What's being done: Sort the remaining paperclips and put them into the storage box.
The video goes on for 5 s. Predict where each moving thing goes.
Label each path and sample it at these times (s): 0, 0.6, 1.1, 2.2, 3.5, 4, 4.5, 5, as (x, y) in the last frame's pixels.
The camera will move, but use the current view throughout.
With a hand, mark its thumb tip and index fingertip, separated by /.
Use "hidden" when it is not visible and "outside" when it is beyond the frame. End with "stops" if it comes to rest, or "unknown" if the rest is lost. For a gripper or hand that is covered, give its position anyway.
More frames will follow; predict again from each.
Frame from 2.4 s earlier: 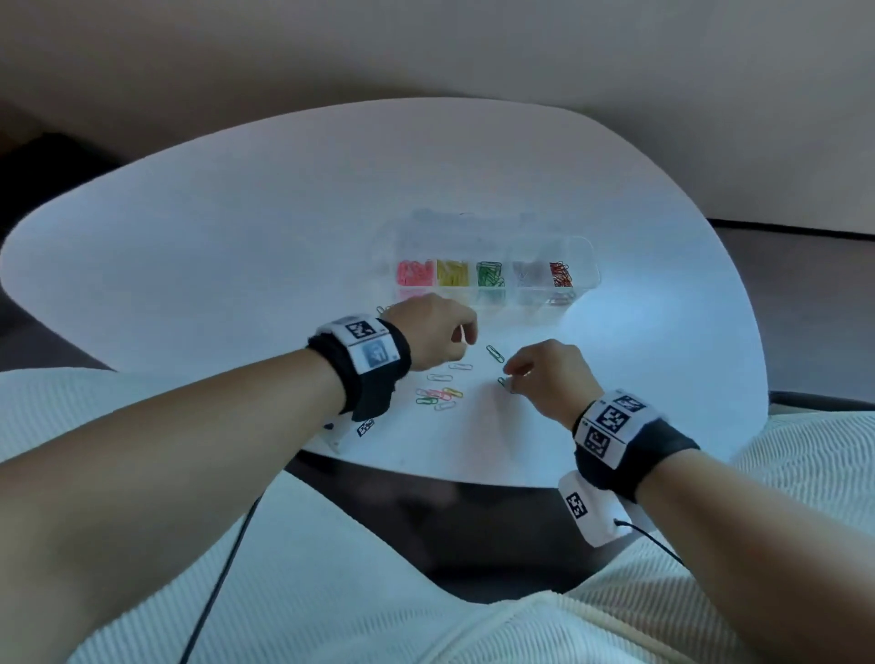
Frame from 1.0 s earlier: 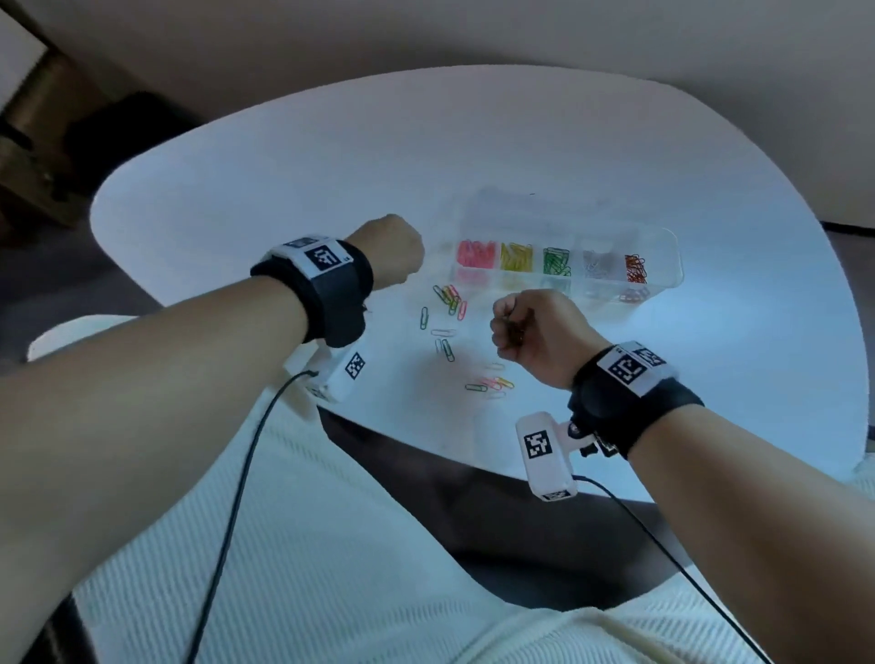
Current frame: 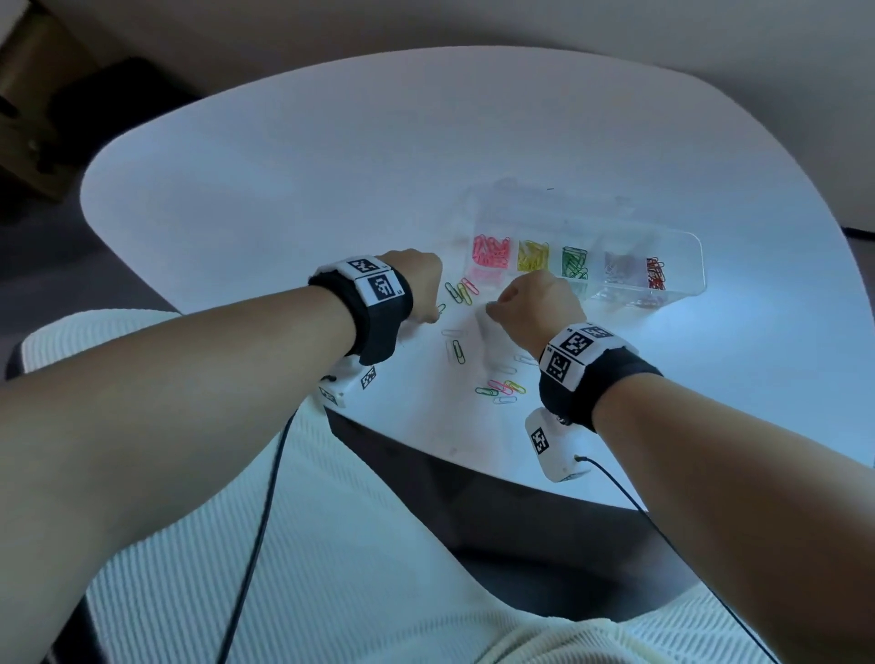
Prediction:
green paperclip: (453, 292) (453, 292) (453, 292) (441, 317) hidden hidden hidden hidden
green paperclip: (487, 392) (487, 392) (487, 392) (487, 392) (487, 392) (492, 377) (555, 321) (623, 259)
left hand: (430, 311)/(422, 306) (439, 291)/(427, 303) (474, 234)/(457, 260) (447, 299)/(432, 303) (453, 276)/(430, 295) (520, 257)/(523, 286) (524, 236)/(498, 242) (578, 236)/(590, 248)
right hand: (493, 306)/(503, 313) (520, 312)/(530, 320) (562, 286)/(538, 317) (609, 289)/(592, 281) (515, 359)/(517, 369) (508, 370)/(517, 380) (605, 346)/(627, 346) (616, 213)/(600, 227)

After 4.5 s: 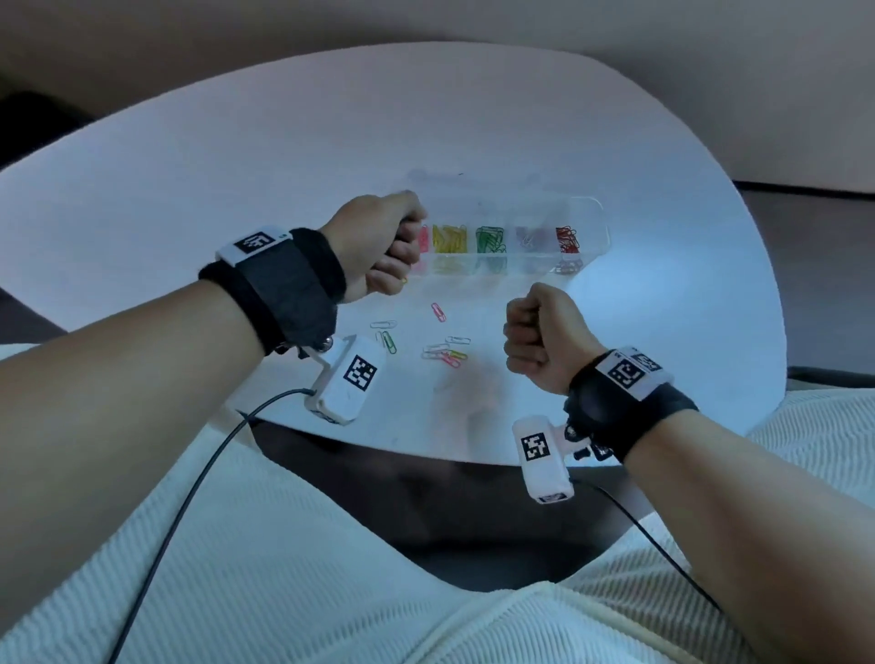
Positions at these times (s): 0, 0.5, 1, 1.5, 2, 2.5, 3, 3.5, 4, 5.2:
green paperclip: (470, 299) (523, 230) hidden hidden hidden hidden hidden hidden hidden hidden
yellow paperclip: (394, 281) (394, 281) (394, 281) (394, 281) (394, 281) (394, 281) (391, 291) (400, 277) (411, 260) hidden
left hand: (422, 219)/(393, 227) (480, 214)/(490, 223) (525, 183)/(504, 199) (424, 300)/(436, 303) (387, 318)/(375, 312) (376, 281)/(394, 275) (374, 293)/(381, 293) (381, 297)/(382, 295) (399, 260)/(414, 257) (396, 232)/(407, 225)
right hand: (523, 316)/(542, 313) (513, 187)/(504, 203) (581, 200)/(556, 225) (529, 346)/(531, 332) (533, 350)/(530, 362) (472, 291)/(479, 322) (444, 311)/(448, 312) (438, 309)/(449, 300) (442, 234)/(440, 243) (410, 219)/(412, 235)

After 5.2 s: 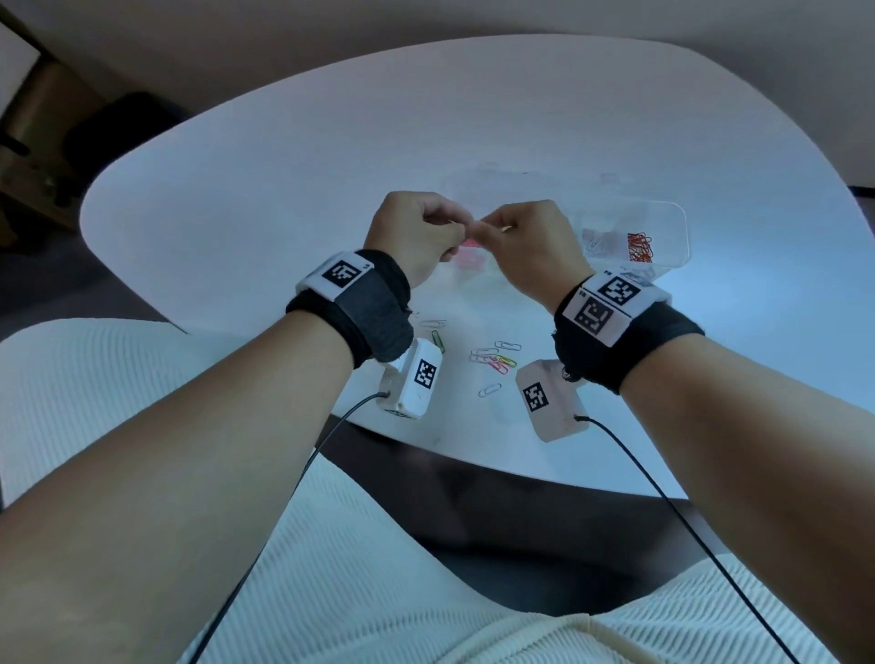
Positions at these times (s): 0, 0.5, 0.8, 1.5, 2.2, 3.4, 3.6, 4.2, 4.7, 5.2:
red paperclip: (499, 367) (499, 367) (499, 367) (495, 364) hidden hidden (628, 337) hidden hidden hidden
left hand: (456, 233)/(468, 226) (430, 328)/(437, 321) (439, 345)/(447, 328) (484, 355)/(484, 341) (427, 336)/(444, 323) (561, 244)/(572, 239) (606, 228)/(619, 224) (510, 258)/(527, 254) (482, 312)/(500, 312) (477, 311)/(493, 313)
right hand: (472, 220)/(473, 236) (544, 225)/(533, 258) (591, 270)/(521, 314) (498, 363)/(499, 358) (496, 351)/(513, 349) (609, 340)/(608, 353) (642, 296)/(606, 309) (637, 287)/(613, 255) (679, 201)/(664, 177) (669, 202)/(665, 182)

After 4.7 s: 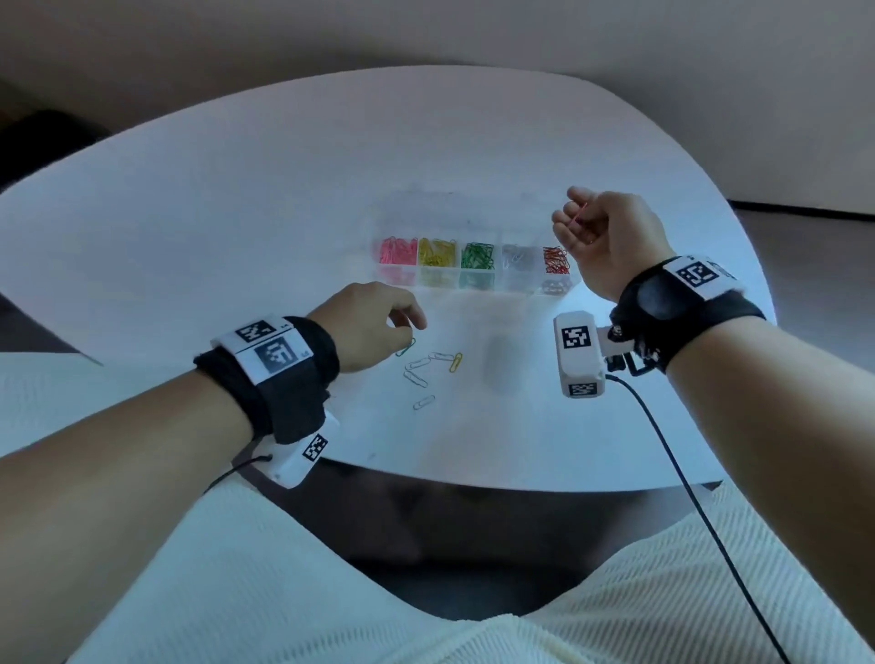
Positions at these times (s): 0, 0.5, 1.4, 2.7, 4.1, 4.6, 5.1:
left hand: (408, 328)/(425, 327) (403, 327)/(420, 328) (389, 343)/(402, 333) (398, 356)/(394, 350) (419, 358)/(421, 351) (407, 363)/(410, 360) (402, 367)/(398, 359)
right hand: (580, 219)/(565, 198) (574, 220)/(570, 202) (471, 287)/(445, 289) (443, 367)/(447, 363) (421, 396)/(425, 396) (431, 392)/(442, 399) (410, 395)/(412, 396)

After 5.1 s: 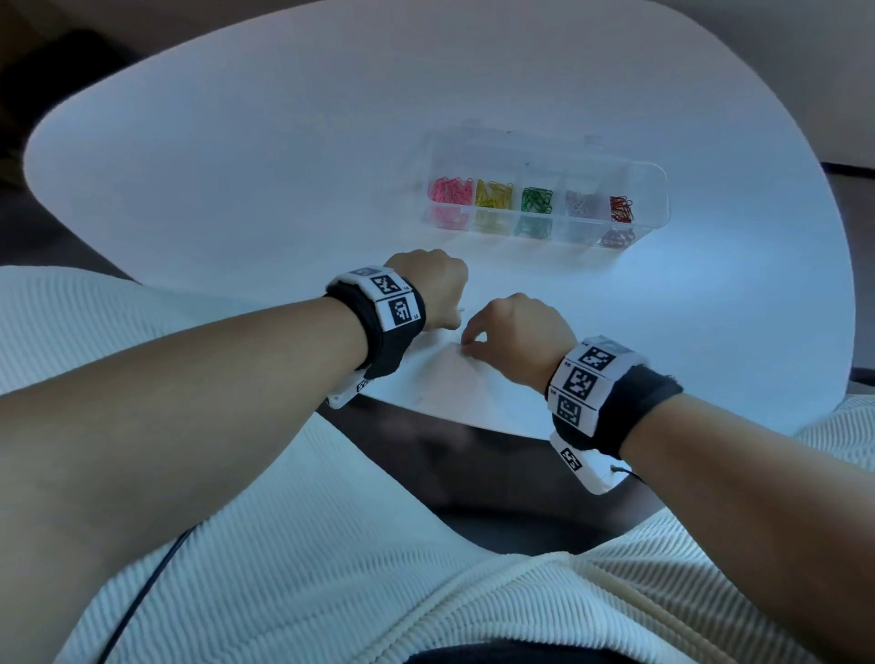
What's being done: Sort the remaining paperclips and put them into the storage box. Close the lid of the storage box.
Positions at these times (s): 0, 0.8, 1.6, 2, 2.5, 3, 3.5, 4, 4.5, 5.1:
white paperclip: hidden hidden hidden hidden (475, 290) (596, 178) hidden hidden hidden hidden
left hand: (451, 314)/(446, 305) (452, 308)/(445, 299) (449, 304)/(440, 292) (446, 302)/(439, 293) (471, 290)/(467, 289) (586, 175)/(587, 183) (561, 167)/(560, 187) (430, 128)/(452, 141) (504, 165)/(499, 214) (440, 147)/(448, 147)
right hand: (459, 341)/(460, 343) (481, 321)/(480, 317) (453, 332)/(457, 324) (458, 323)/(467, 315) (497, 294)/(506, 294) (667, 143)/(618, 180) (642, 225)/(627, 204) (508, 158)/(514, 165) (472, 227)/(471, 235) (545, 173)/(554, 175)

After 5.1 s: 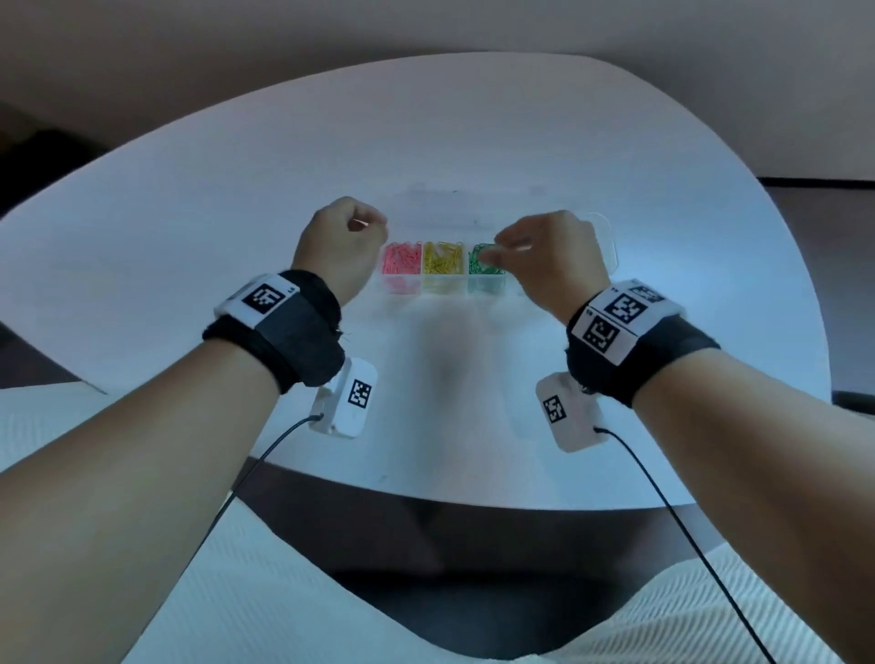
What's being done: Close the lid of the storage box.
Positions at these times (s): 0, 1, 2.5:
clear plastic storage box lid: (489, 205) (493, 165) (504, 261)
left hand: (378, 222)/(387, 220) (359, 207)/(374, 194) (411, 288)/(414, 282)
right hand: (485, 237)/(496, 236) (618, 228)/(605, 193) (590, 322)/(568, 272)

